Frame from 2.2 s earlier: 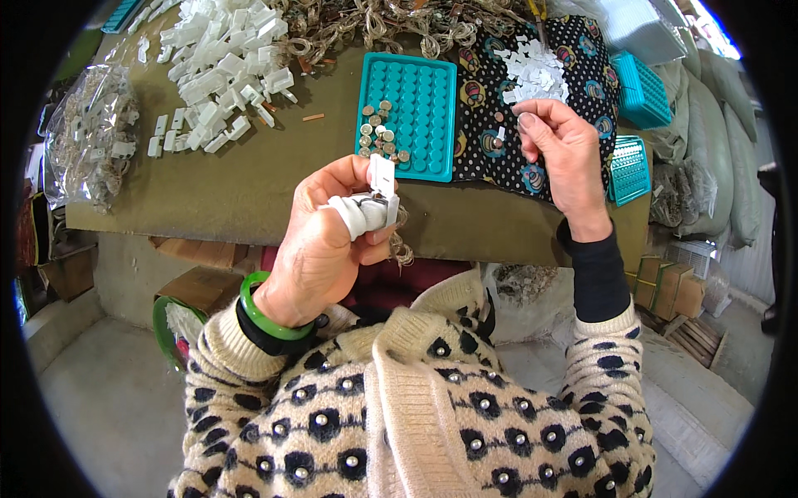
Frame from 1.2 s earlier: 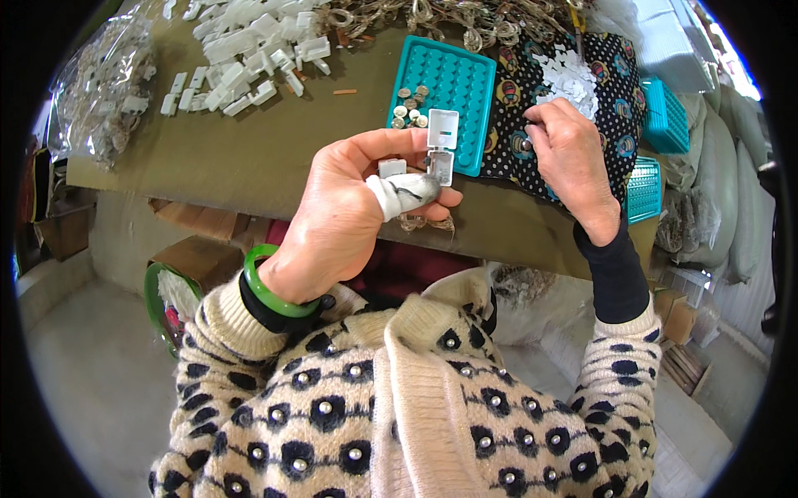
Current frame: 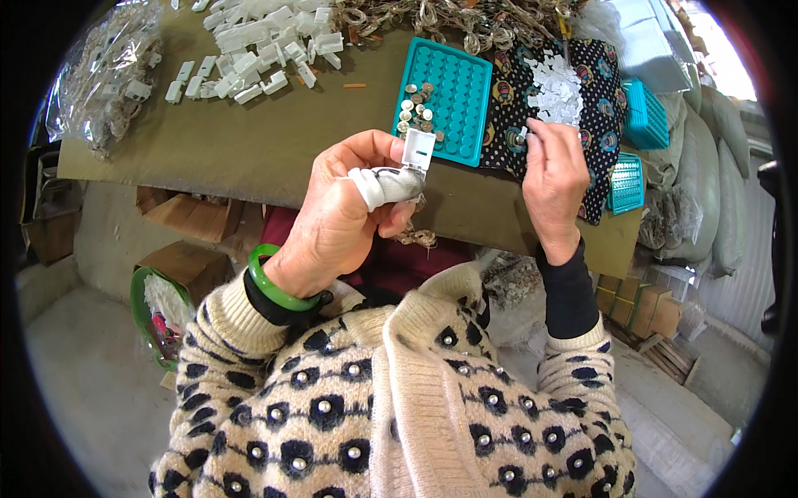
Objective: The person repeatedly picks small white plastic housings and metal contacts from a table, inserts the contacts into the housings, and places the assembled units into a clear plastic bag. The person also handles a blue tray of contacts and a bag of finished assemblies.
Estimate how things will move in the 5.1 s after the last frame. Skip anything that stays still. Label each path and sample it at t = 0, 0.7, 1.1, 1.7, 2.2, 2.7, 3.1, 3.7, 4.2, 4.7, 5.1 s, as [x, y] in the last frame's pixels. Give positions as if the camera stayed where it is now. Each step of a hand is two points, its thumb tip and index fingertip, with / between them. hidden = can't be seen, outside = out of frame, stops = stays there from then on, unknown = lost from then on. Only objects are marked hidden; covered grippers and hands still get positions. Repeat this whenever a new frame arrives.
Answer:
white hinged plastic housing with coiled wire: [416, 164] [436, 155] [447, 144] [422, 142] [423, 143] [428, 141] [432, 146] [418, 165] [405, 167] [395, 155] [412, 162]
small white plastic tab: [524, 131] [524, 131] [524, 131] [524, 131] [524, 131] [524, 131] [524, 131] [524, 131] [524, 131] [522, 137] [464, 163]
tiny white plastic insert: hidden hidden [479, 156] [427, 154] hidden hidden hidden hidden hidden hidden hidden
left hand: [405, 165]/[407, 162] [427, 163]/[443, 151] [417, 158]/[438, 131] [393, 156]/[410, 137] [396, 163]/[403, 146] [395, 155]/[409, 139] [404, 154]/[410, 138] [394, 155]/[398, 152] [379, 150]/[380, 149] [376, 157]/[382, 134] [393, 156]/[410, 136]
right hand: [531, 136]/[531, 124] [519, 157]/[521, 147] [485, 159]/[490, 150] [435, 155]/[441, 144] [427, 156]/[427, 129] [442, 128]/[439, 100] [445, 132]/[453, 118] [401, 167]/[410, 135] [415, 172]/[416, 137] [525, 138]/[528, 131] [471, 162]/[480, 158]

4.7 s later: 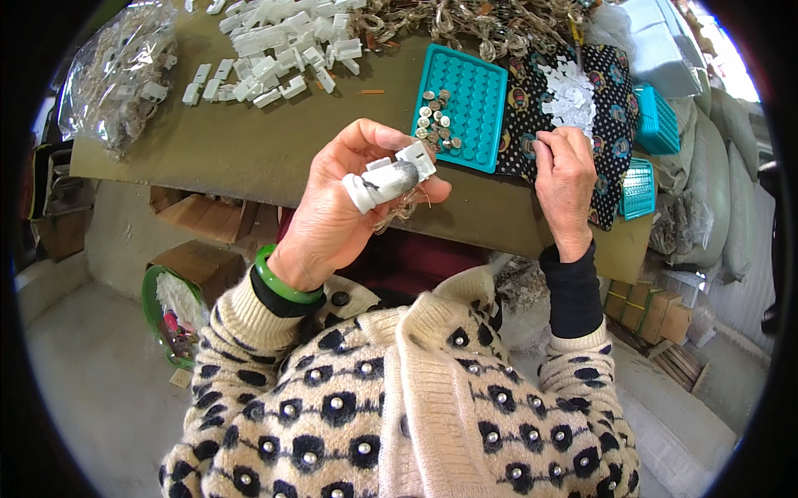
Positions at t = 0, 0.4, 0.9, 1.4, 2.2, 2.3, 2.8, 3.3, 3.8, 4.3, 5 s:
white hinged plastic housing with coiled wire: [415, 162] [431, 169] [427, 180] [419, 180] [404, 193] [390, 182] [389, 191] [370, 166] [352, 147] [363, 153] [364, 153]
coiled wire with metal contact: hidden hidden hidden hidden hidden hidden hidden [435, 8] outside outside [437, 24]
small white plastic tab: [536, 143] [481, 170] [439, 175] [426, 175] hidden hidden hidden hidden hidden hidden hidden
white hinged plastic housing: hidden hidden hidden hidden hidden hidden hidden hidden [347, 66] [348, 83] [348, 83]
left hand: [398, 164]/[402, 141] [413, 163]/[429, 143] [407, 168]/[428, 152] [397, 167]/[416, 157] [390, 173]/[391, 165] [384, 172]/[390, 166] [396, 164]/[403, 150] [379, 136]/[390, 113] [357, 115]/[375, 94] [370, 120]/[385, 101] [368, 115]/[386, 102]
right hand: [539, 144]/[542, 137] [488, 169]/[497, 165] [447, 174]/[455, 166] [439, 179]/[441, 170] [423, 177]/[426, 173] [431, 149]/[437, 148] [379, 30]/[393, 27] outside/[432, 6] outside outside [450, 23]/[430, 8]

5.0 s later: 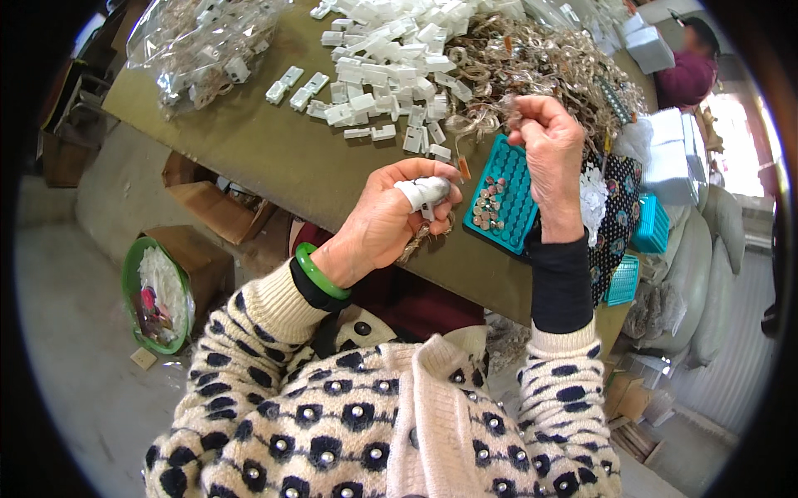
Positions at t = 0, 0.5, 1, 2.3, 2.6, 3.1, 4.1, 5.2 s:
white hinged plastic housing with coiled wire: [426, 212] [417, 211] hidden [420, 172] [420, 188] [433, 265] hidden [424, 208]
coiled wire with metal contact: [511, 118] [537, 135] [523, 180] [536, 197] [518, 210] [534, 248] [479, 256] [507, 283]
white hinged plastic housing: hidden hidden hidden [288, 88] [288, 88] [288, 88] [286, 84] [480, 204]
left hand: [441, 182]/[456, 174] [431, 174]/[446, 160] [459, 150]/[470, 130] [472, 178]/[476, 156] [468, 196]/[471, 182] [453, 222]/[459, 231] [280, 88]/[281, 76] [450, 211]/[464, 186]
right hand: [522, 121]/[511, 102] [539, 146]/[541, 131] [535, 178]/[525, 162] [575, 187]/[568, 163] [499, 195]/[503, 179] [483, 235]/[487, 232] [449, 228]/[451, 218] [502, 226]/[505, 227]

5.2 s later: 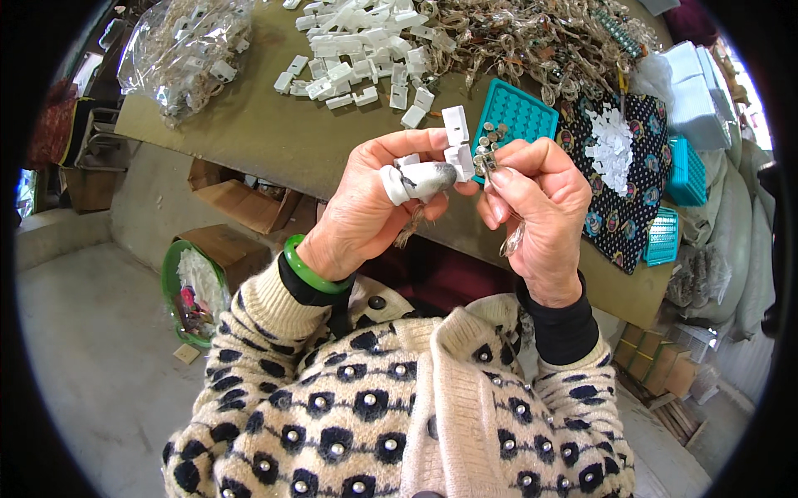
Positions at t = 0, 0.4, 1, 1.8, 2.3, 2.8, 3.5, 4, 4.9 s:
white hinged plastic housing with coiled wire: [408, 162] [405, 164] [391, 163] [383, 166] [376, 161] [386, 161] [386, 163] [388, 168] [371, 164]
coiled wire with metal contact: [514, 237] [488, 232] [485, 198] [482, 194] [470, 222] [457, 203] [455, 209] [447, 215] [436, 211]
white hinged plastic housing: [458, 143] [463, 148] [441, 147] [422, 145] [415, 143] [427, 143] [426, 149] [428, 156] [403, 150]
left hand: [433, 160]/[452, 133] [445, 171]/[446, 141] [443, 162]/[428, 144] [426, 158]/[414, 133] [417, 158]/[407, 136] [426, 159]/[416, 139] [423, 161]/[416, 143] [428, 166]/[421, 148] [409, 161]/[401, 137]
right hand: [499, 171]/[503, 172] [480, 179]/[479, 172] [472, 174]/[465, 163] [448, 182]/[454, 178] [453, 206]/[455, 207] [455, 215]/[451, 211] [443, 242]/[440, 228] [427, 256]/[427, 241] [428, 234]/[424, 227]

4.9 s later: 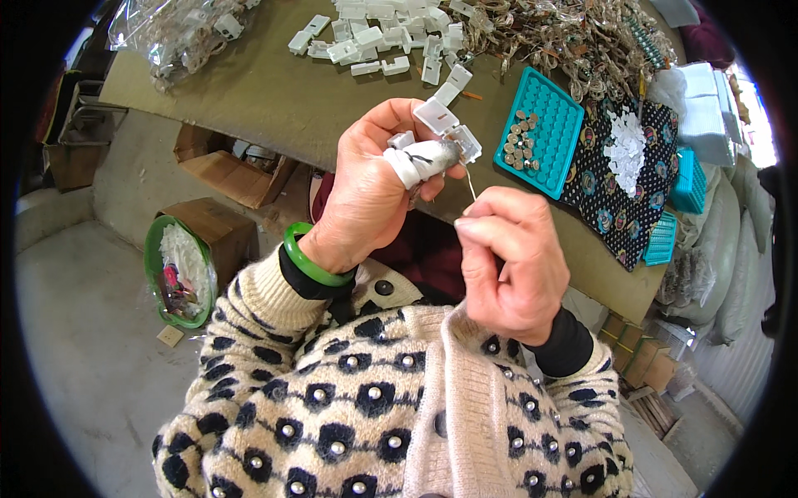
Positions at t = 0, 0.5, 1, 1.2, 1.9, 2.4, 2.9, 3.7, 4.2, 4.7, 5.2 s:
coiled wire with metal contact: [474, 199] [526, 155] [522, 170] [525, 177] [514, 182] [512, 180] [519, 179] [512, 179] [503, 185] [495, 183] [495, 189]
white hinged plastic housing: [450, 129] [467, 143] [457, 134] [457, 133] [455, 127] [456, 127] [460, 127] [452, 126] [451, 122] [450, 121] [453, 127]
left hand: [447, 142]/[436, 115] [465, 153]/[457, 132] [453, 143]/[450, 132] [452, 143]/[448, 129] [453, 143]/[443, 124] [456, 143]/[441, 123] [457, 142]/[438, 117] [448, 142]/[440, 124] [449, 141]/[429, 116] [449, 141]/[429, 118] [454, 145]/[426, 120]
right hand: [464, 223]/[468, 217] [522, 124]/[513, 97] [511, 169]/[524, 118] [492, 177]/[525, 118] [483, 162]/[501, 111] [481, 162]/[499, 112] [479, 159]/[506, 116] [473, 169]/[497, 128] [479, 165]/[485, 162] [471, 166]/[477, 161] [473, 159]/[481, 163]

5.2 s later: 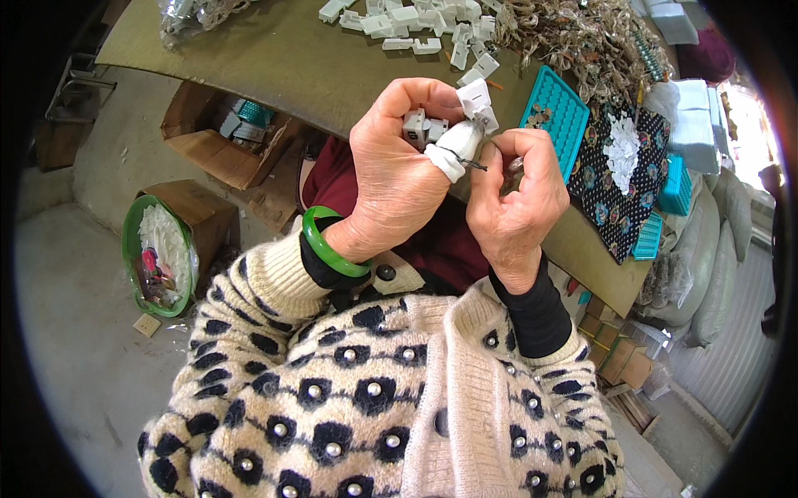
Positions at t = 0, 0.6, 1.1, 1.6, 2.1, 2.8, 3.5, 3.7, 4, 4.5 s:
white hinged plastic housing with coiled wire: [416, 127] [438, 152] [446, 153] [436, 136] [451, 159] [459, 124] [457, 128] [456, 129] [454, 128] [459, 136]
coiled wire with metal contact: [512, 173] [513, 165] [476, 190] hidden hidden [465, 179] [467, 182] [466, 183] [464, 180] hidden
white hinged plastic housing: [478, 110] [466, 104] [470, 106] [493, 129] [505, 154] [505, 128] [510, 123] [508, 125] [507, 123] [517, 132]
left hand: [475, 128]/[451, 100] [456, 115]/[459, 103] [457, 109]/[467, 97] [484, 142]/[484, 126] [492, 174]/[494, 153] [499, 133]/[498, 123] [503, 137]/[502, 116] [501, 139]/[499, 117] [499, 140]/[498, 117] [512, 153]/[507, 127]
right hand: [490, 144]/[500, 147] [484, 142]/[493, 144] [478, 155]/[474, 153] [497, 154]/[481, 141] [507, 168]/[505, 163] [549, 124]/[552, 115] [553, 143]/[542, 123] [552, 151]/[541, 132] [556, 144]/[545, 134] [522, 155]/[533, 139]

